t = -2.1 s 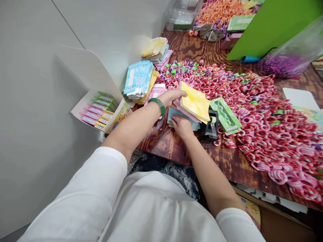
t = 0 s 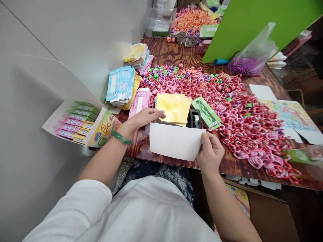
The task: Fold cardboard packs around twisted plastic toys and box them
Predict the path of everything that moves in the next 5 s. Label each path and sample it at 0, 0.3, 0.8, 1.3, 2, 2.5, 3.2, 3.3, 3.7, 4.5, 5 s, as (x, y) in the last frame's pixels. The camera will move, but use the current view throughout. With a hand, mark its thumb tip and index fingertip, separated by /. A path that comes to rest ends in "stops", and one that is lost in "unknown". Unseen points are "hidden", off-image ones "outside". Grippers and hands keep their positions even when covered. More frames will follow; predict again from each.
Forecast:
blue insert card with white back: (176, 142) (167, 144) (161, 149) (160, 152) (159, 155) (160, 154) (162, 154) (165, 149) (162, 155) (164, 163) (166, 154)
left hand: (165, 115)/(161, 120) (156, 133)/(155, 132) (155, 136)/(154, 135) (155, 138)/(154, 136) (152, 140)/(153, 145) (154, 140)/(154, 141) (154, 149)/(153, 144) (156, 143)/(154, 142) (152, 160)/(150, 164) (148, 162)/(152, 164) (152, 166)/(157, 147)
right hand: (204, 136)/(198, 134) (180, 140)/(179, 139) (175, 139)/(176, 139) (169, 139)/(170, 140) (169, 145)/(169, 146) (168, 146)/(169, 144) (171, 147)/(171, 145) (174, 145)/(173, 143) (171, 168)/(169, 167) (187, 153)/(186, 147) (173, 155)/(173, 153)

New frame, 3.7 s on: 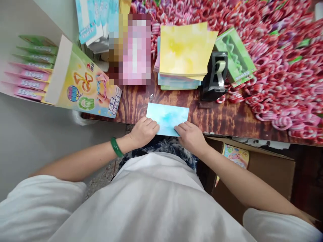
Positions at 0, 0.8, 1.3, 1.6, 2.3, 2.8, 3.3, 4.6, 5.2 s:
blue insert card with white back: (168, 120) (171, 128) (173, 117) (166, 123) (164, 129) (166, 119) (165, 116) (166, 107) (163, 112)
left hand: (156, 126)/(154, 130) (151, 127)/(156, 130) (157, 131)/(162, 110) (158, 111)/(162, 100) (158, 114)/(157, 116) (153, 130)/(155, 129) (155, 130)/(154, 131) (156, 116)/(154, 117) (156, 98)/(150, 94)
right hand: (179, 133)/(175, 133) (205, 113)/(201, 107) (182, 118)/(182, 116) (174, 117)/(175, 109) (176, 120)/(176, 120) (180, 134)/(174, 132) (174, 131)/(173, 133) (180, 118)/(175, 115) (177, 102)/(177, 94)

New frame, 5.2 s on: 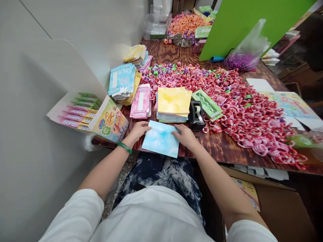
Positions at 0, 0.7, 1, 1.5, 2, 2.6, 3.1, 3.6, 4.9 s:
blue insert card with white back: (161, 139) (167, 110) (173, 101) (174, 106) (175, 104) (169, 106) (176, 103) (178, 102) (177, 99)
blue cardboard pack with window: hidden hidden hidden hidden hidden (121, 77) (122, 77) hidden (169, 148)
left hand: (156, 128)/(151, 125) (157, 93)/(157, 91) (166, 82)/(167, 81) (132, 74)/(122, 72) (130, 78)/(117, 80) (134, 77)/(124, 73) (125, 74)/(118, 74) unknown
right hand: (172, 131)/(172, 125) (182, 105)/(184, 94) (186, 97)/(189, 92) (187, 103)/(191, 99) (188, 103)/(192, 97) (184, 105)/(180, 101) (186, 101)/(191, 93) (191, 97)/(193, 91) (177, 147)/(173, 132)

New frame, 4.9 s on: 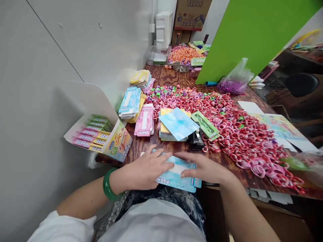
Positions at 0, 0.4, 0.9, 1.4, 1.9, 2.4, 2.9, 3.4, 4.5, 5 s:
blue cardboard pack with window: (173, 171) (168, 150) (164, 156) (166, 157) (168, 152) (169, 157) (172, 148) (181, 156) (182, 161) (176, 162)
left hand: (158, 180)/(173, 166) (172, 154)/(153, 132) (172, 163)/(166, 142) (169, 161)/(173, 146) (165, 157)/(167, 142) (165, 159)/(167, 147) (168, 151)/(166, 157) (171, 157)/(173, 139) (165, 161)/(179, 159) (165, 162)/(175, 159)
right hand: (180, 171)/(176, 155) (170, 158)/(167, 158) (185, 155)/(186, 151) (178, 162)/(176, 157) (184, 163)/(180, 161) (180, 176)/(171, 167) (196, 151)/(195, 142) (184, 164)/(178, 159) (183, 157)/(183, 161) (180, 156)/(179, 161)

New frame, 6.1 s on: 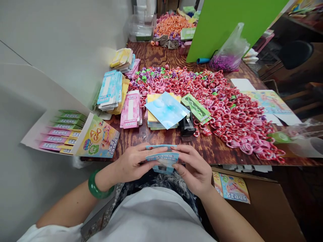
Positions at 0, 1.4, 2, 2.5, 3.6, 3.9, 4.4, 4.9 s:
blue cardboard pack with window: (163, 158) (153, 146) (160, 148) (163, 155) (162, 154) (162, 147) (165, 156) (146, 146)
left hand: (157, 161)/(170, 147) (169, 150)/(149, 130) (165, 152)/(161, 132) (170, 153)/(166, 141) (158, 154)/(158, 145) (157, 147)/(151, 136) (156, 136)/(155, 132) (139, 137)/(132, 132)
right hand: (176, 162)/(171, 154) (171, 143)/(167, 133) (173, 137)/(179, 135) (171, 141)/(172, 141) (170, 144)/(170, 141) (171, 141)/(172, 129) (170, 135)/(171, 132) (176, 110)/(182, 107)

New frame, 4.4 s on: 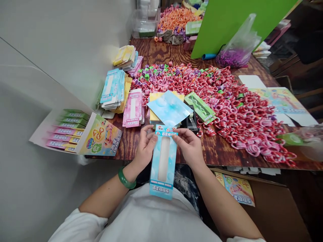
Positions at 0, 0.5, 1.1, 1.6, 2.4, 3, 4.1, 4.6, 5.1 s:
blue insert card with white back: (170, 109) (166, 110) (167, 107) (163, 120) (167, 132) (166, 139) (175, 169) (187, 183) (173, 176)
blue insert card with white back: hidden (172, 106) (170, 90) (170, 106) stops
blue cardboard pack with window: (164, 161) (147, 147) (140, 154) (140, 154) (140, 154) (140, 154) (140, 154) (156, 163) (161, 173)
left hand: (157, 137)/(157, 132) (141, 137)/(134, 131) (152, 126)/(147, 118) (154, 122)/(155, 115) (163, 131)/(169, 130) (166, 132)/(170, 129) (160, 154)/(155, 147) (151, 148)/(149, 145) (150, 149)/(153, 147)
right hand: (172, 136)/(173, 133) (179, 109)/(185, 106) (182, 105)/(184, 100) (171, 119)/(173, 114) (172, 134)/(166, 132) (169, 141)/(163, 134) (171, 176)/(172, 176) (182, 190)/(182, 190) (175, 189)/(175, 190)

